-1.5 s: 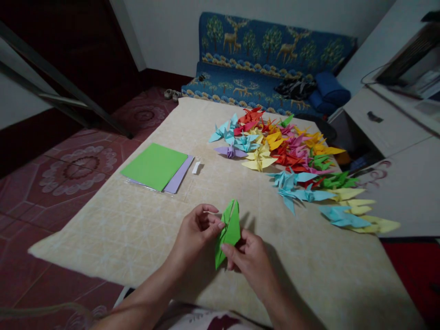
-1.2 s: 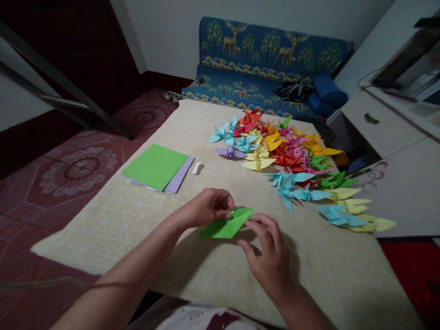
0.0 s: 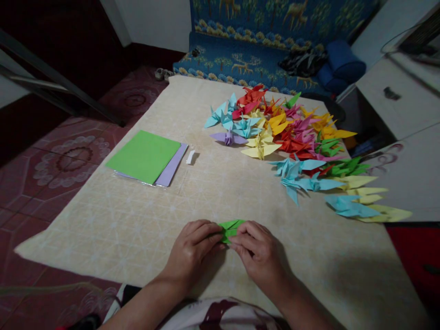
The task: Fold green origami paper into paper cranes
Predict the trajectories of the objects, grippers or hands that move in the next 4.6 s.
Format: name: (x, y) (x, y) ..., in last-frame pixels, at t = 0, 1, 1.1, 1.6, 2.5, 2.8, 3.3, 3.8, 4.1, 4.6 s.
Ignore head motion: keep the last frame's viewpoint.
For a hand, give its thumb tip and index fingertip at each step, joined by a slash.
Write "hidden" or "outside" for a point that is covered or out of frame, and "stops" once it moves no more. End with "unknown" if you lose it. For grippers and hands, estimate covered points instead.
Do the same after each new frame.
partly folded green origami paper: (230, 231) (225, 228) (225, 228) (227, 231) (233, 194) (235, 196) (232, 200) (234, 192) stops
left hand: (221, 243)/(227, 238) (217, 235)/(221, 239) (217, 234)/(221, 238) (211, 237)/(220, 229) (237, 186)/(233, 189) (239, 190)/(235, 190) (238, 191)/(233, 196) (240, 186)/(237, 197) (239, 187)/(236, 202) (241, 188)/(239, 199)
right hand: (236, 242)/(230, 244) (236, 234)/(234, 241) (237, 233)/(235, 240) (235, 233)/(234, 220) (243, 185)/(238, 190) (238, 187)/(238, 191) (235, 191)/(239, 199) (237, 189)/(239, 196) stops

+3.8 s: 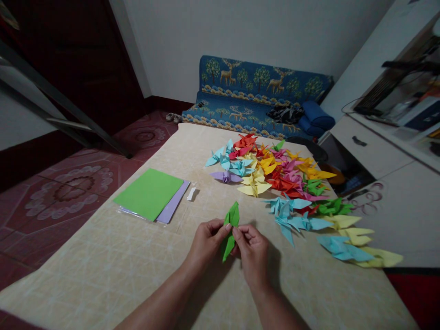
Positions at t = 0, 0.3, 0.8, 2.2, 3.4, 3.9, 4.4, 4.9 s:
partly folded green origami paper: (230, 231) (230, 227) (231, 230) (238, 252) (230, 235) (231, 231) (232, 229) (232, 236)
left hand: (236, 226)/(233, 236) (235, 226)/(232, 242) (236, 228)/(235, 238) (246, 247)/(236, 262) (230, 226)/(223, 218) (232, 228)/(228, 229) (230, 227)/(230, 232) (231, 227)/(229, 233)
right hand: (233, 228)/(235, 235) (233, 228)/(235, 236) (236, 228)/(236, 237) (241, 222)/(246, 239) (234, 230)/(236, 236) (236, 231)/(240, 238) (238, 227)/(240, 234) (238, 229)/(241, 234)

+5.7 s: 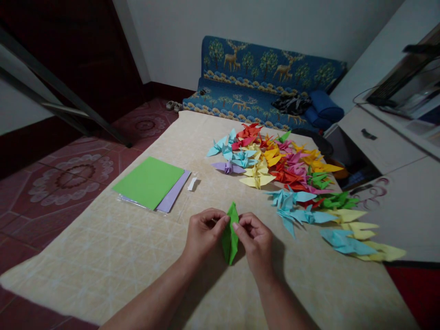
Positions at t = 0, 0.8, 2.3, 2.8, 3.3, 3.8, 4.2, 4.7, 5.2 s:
partly folded green origami paper: (230, 234) (231, 232) (231, 222) (231, 222) (228, 218) (231, 219) (231, 216) (230, 229) (235, 227)
left hand: (229, 217)/(230, 222) (231, 220)/(227, 210) (237, 226)/(230, 225) (237, 225)/(230, 225) (234, 221)/(232, 232) (233, 221)/(235, 228) (235, 223)/(234, 227) (234, 221)/(227, 225) (236, 221)/(234, 220)
right hand: (235, 224)/(239, 229) (237, 222)/(240, 229) (237, 221)/(237, 222) (239, 222)/(235, 224) (237, 224)/(231, 221) (233, 225)/(230, 217) (235, 225)/(233, 222) (231, 228)/(232, 231) (238, 228)/(237, 223)

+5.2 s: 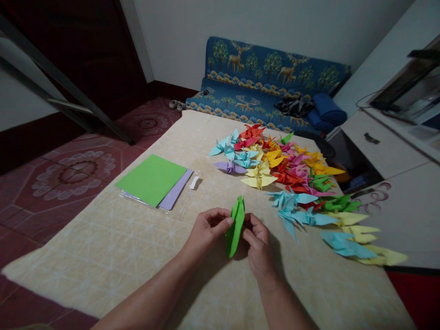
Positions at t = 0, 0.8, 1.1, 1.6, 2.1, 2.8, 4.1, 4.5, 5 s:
left hand: (237, 220)/(235, 219) (238, 226)/(233, 224) (239, 226)/(230, 215) (239, 226)/(228, 220) (234, 219)/(225, 215) (234, 216)/(228, 214) (238, 224)/(237, 212) (240, 228)/(232, 208) (240, 224)/(236, 217)

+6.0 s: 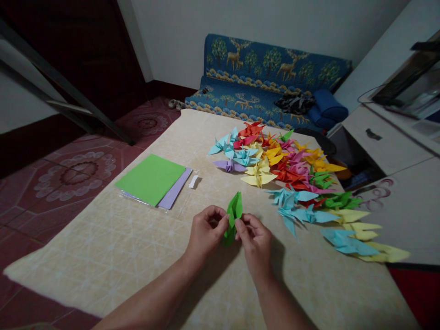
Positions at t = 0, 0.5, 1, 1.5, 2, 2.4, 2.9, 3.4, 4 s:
left hand: (231, 217)/(227, 221) (230, 220)/(228, 223) (231, 218)/(229, 224) (238, 220)/(232, 210) (237, 220)/(232, 214) (237, 220)/(232, 218) (235, 219)/(229, 216) (238, 220)/(234, 224) (239, 222)/(233, 225)

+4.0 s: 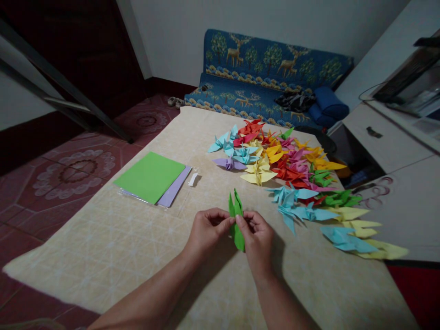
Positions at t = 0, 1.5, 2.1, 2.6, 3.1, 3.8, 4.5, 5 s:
partly folded green origami paper: (237, 220) (230, 217) (232, 226) (240, 226) (244, 228) (239, 210) (227, 217) (235, 222)
left hand: (239, 220)/(233, 222) (236, 215)/(234, 222) (240, 221)/(235, 232) (242, 223)/(231, 238) (242, 230)/(230, 244) (218, 199)/(215, 210) (231, 219)/(227, 217) (237, 227)/(237, 226)
right hand: (237, 216)/(239, 219) (234, 219)/(237, 228) (240, 217)/(243, 233) (238, 215)/(239, 223) (258, 209)/(256, 224) (255, 209)/(253, 218) (243, 218)/(252, 203) (245, 213)/(249, 203)

